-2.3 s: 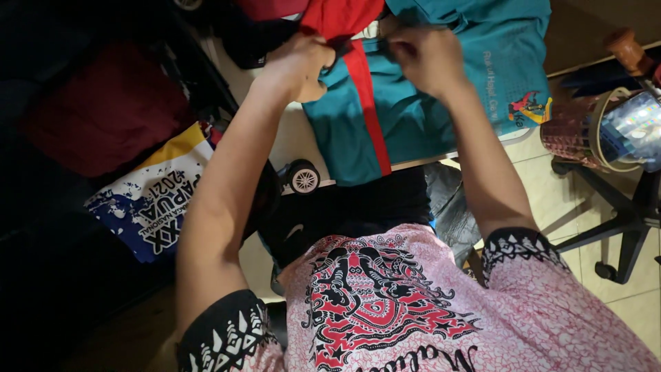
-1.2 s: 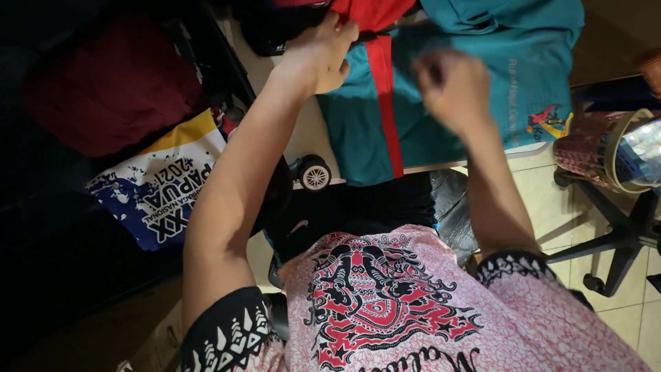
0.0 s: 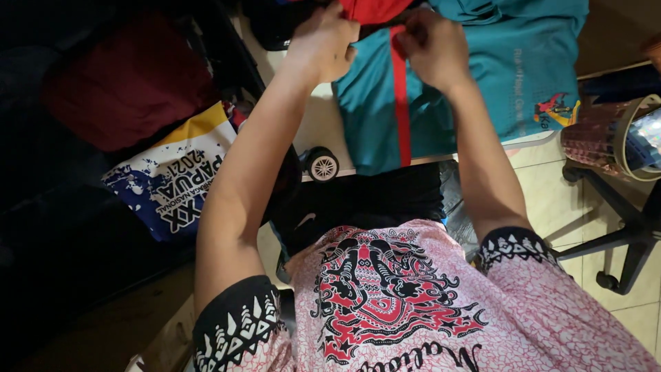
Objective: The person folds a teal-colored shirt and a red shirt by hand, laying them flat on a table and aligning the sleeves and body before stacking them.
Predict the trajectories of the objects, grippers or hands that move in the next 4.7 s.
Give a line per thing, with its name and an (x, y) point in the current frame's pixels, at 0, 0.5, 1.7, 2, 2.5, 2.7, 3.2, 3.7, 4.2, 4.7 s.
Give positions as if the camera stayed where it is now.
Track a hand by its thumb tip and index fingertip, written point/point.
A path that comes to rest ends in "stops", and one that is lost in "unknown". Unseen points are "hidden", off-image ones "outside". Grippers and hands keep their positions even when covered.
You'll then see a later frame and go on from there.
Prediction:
teal shirt with red trim: (460, 77) (459, 80) (461, 73) (458, 69) (463, 67) (464, 73) (462, 90) (460, 72) (463, 63) (456, 57)
left hand: (351, 53)/(352, 38) (348, 56)/(355, 42) (352, 79)/(358, 53) (347, 81)/(356, 57) (355, 89)/(347, 58) (354, 94)/(385, 43) (354, 82)/(369, 59) outside outside outside
right hand: (399, 39)/(409, 32) (380, 190)/(391, 179) (362, 214)/(381, 209) (368, 322)/(417, 301) outside/(458, 346) outside/(466, 340) (430, 217)/(445, 223) (442, 126)/(449, 135) (450, 37)/(464, 33) (441, 45)/(451, 36)

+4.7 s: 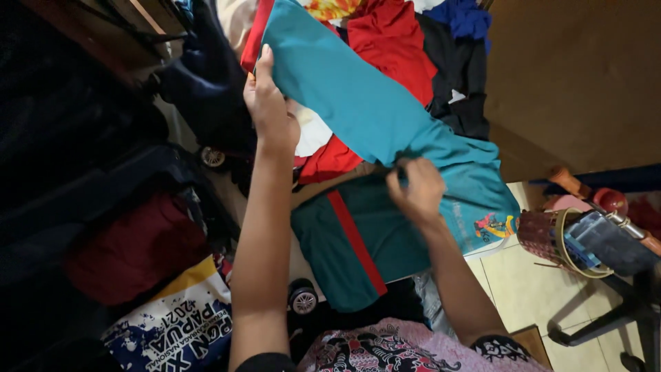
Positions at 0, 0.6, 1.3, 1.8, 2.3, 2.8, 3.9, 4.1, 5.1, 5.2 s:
teal shirt with red trim: (408, 176) (401, 182) (393, 182) (400, 183) (411, 189) (409, 185) (409, 208) (408, 208) (410, 203) (407, 201)
left hand: (264, 50)/(276, 52) (297, 43)/(272, 21) (252, 36)/(226, 29) (295, 60)/(283, 43) (399, 122)/(407, 91) (386, 86)/(369, 74) (479, 164)/(464, 156) (450, 180)/(442, 173) (357, 190)/(340, 185) (355, 201)/(341, 187)
right hand: (394, 171)/(399, 165) (434, 162)/(438, 152) (450, 127)/(453, 128) (453, 190)/(458, 178) (438, 202)/(441, 192) (436, 202)/(441, 191) (439, 203)/(444, 195) (448, 202)/(453, 201) (441, 193)/(443, 183) (440, 193)/(441, 183)

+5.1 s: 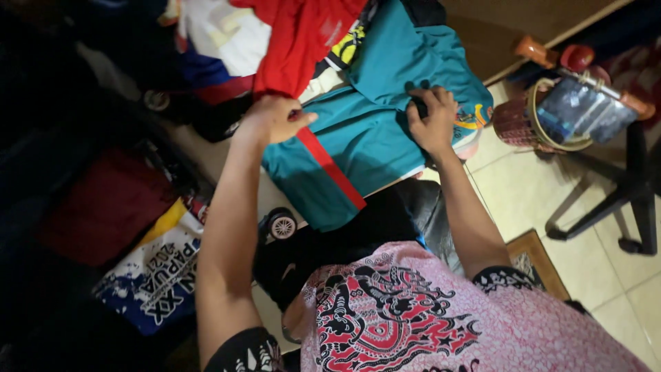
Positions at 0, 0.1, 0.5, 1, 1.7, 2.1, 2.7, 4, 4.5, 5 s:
teal shirt with red trim: (382, 124) (378, 123) (370, 118) (367, 121) (370, 121) (372, 121) (369, 122) (370, 111) (376, 108) (373, 106)
left hand: (315, 121)/(298, 119) (315, 133)/(300, 121) (295, 153)/(295, 122) (286, 138)/(286, 111) (289, 139)/(288, 117) (289, 139)/(288, 117) (287, 138)/(290, 118) (302, 128)/(303, 97) (300, 116)/(289, 103) (292, 118)/(284, 100)
right hand: (411, 106)/(412, 94) (409, 106)/(410, 94) (404, 104)/(404, 93) (402, 103)/(402, 91) (403, 100)/(401, 90) (403, 101)/(401, 91) (404, 101)/(402, 90) (312, 152)/(321, 142) (348, 110)/(349, 106) (358, 150)/(373, 152)

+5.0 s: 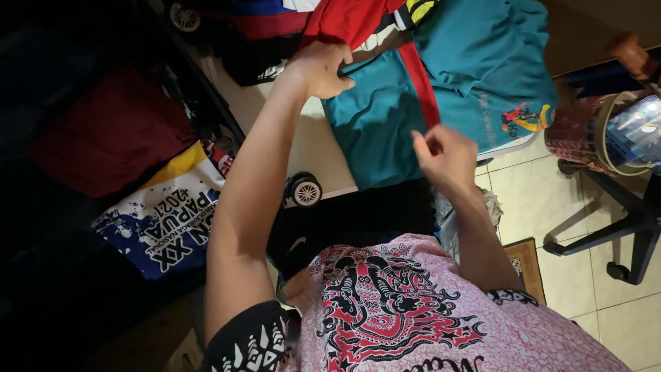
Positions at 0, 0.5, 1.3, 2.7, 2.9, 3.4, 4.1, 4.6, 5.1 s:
left hand: (351, 85)/(345, 63) (344, 82)/(334, 70) (352, 97)/(333, 67) (314, 83)/(325, 65) (314, 84)/(328, 64) (312, 85)/(327, 64) (335, 91)/(332, 73) (341, 86)/(340, 58) (343, 77)/(341, 53)
right hand: (412, 135)/(428, 141) (378, 184)/(382, 180) (409, 111)/(428, 96) (491, 60)/(484, 67) (483, 48)/(487, 67) (556, 66)/(555, 57) (425, 122)/(436, 113) (379, 108)/(399, 99) (415, 99)/(412, 88)

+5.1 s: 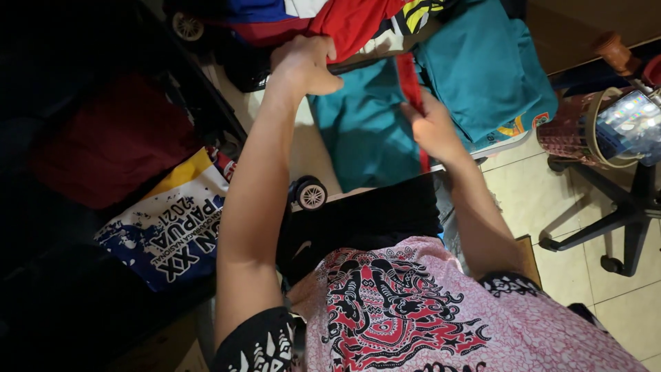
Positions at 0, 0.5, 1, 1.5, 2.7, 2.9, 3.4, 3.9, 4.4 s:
teal shirt with red trim: (439, 98) (428, 89) (434, 94) (452, 89) (390, 120) (382, 123) (387, 120) (359, 129) (357, 134)
left hand: (331, 85)/(327, 62) (335, 90)/(319, 86) (344, 84)/(351, 60) (351, 80)/(376, 70) (359, 58)/(358, 57) (371, 70)/(378, 59) (365, 60)/(352, 44) (357, 91)/(367, 56) (365, 97)/(357, 32)
right hand: (405, 104)/(401, 92) (380, 158)/(378, 145) (339, 173)/(364, 147) (388, 154)/(388, 135) (389, 159)/(379, 134) (387, 138)/(381, 117) (433, 110)/(447, 99) (408, 111)/(427, 100) (403, 102)/(412, 94)

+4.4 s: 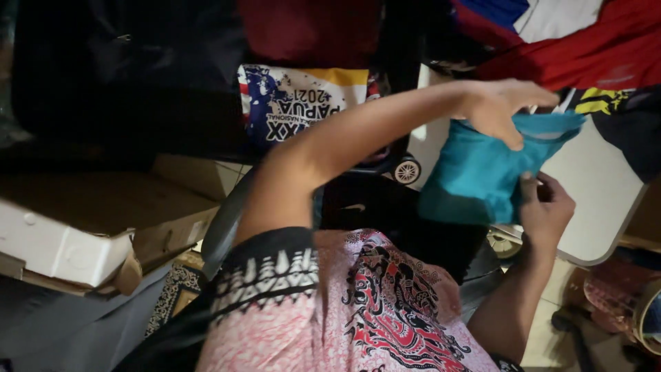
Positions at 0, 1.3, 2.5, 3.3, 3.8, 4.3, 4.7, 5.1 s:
teal shirt with red trim: (491, 170) (389, 111) stops
red shirt: (589, 54) (589, 54) outside outside (627, 166) (628, 197) (619, 188) (617, 182)
left hand: (515, 147)/(556, 94) (489, 159)/(491, 144) (557, 141)/(571, 138) (564, 244)/(560, 240) (652, 60)/(648, 52) (569, 184)/(587, 174) (577, 152)/(580, 142) (543, 180)/(538, 171)
right hand: (525, 176)/(533, 175) (492, 198)/(497, 189) (518, 201)/(521, 199) (551, 209)/(634, 223) (580, 228)/(604, 218) (625, 232)/(616, 229) (542, 207)/(622, 203) (552, 186)/(579, 179)

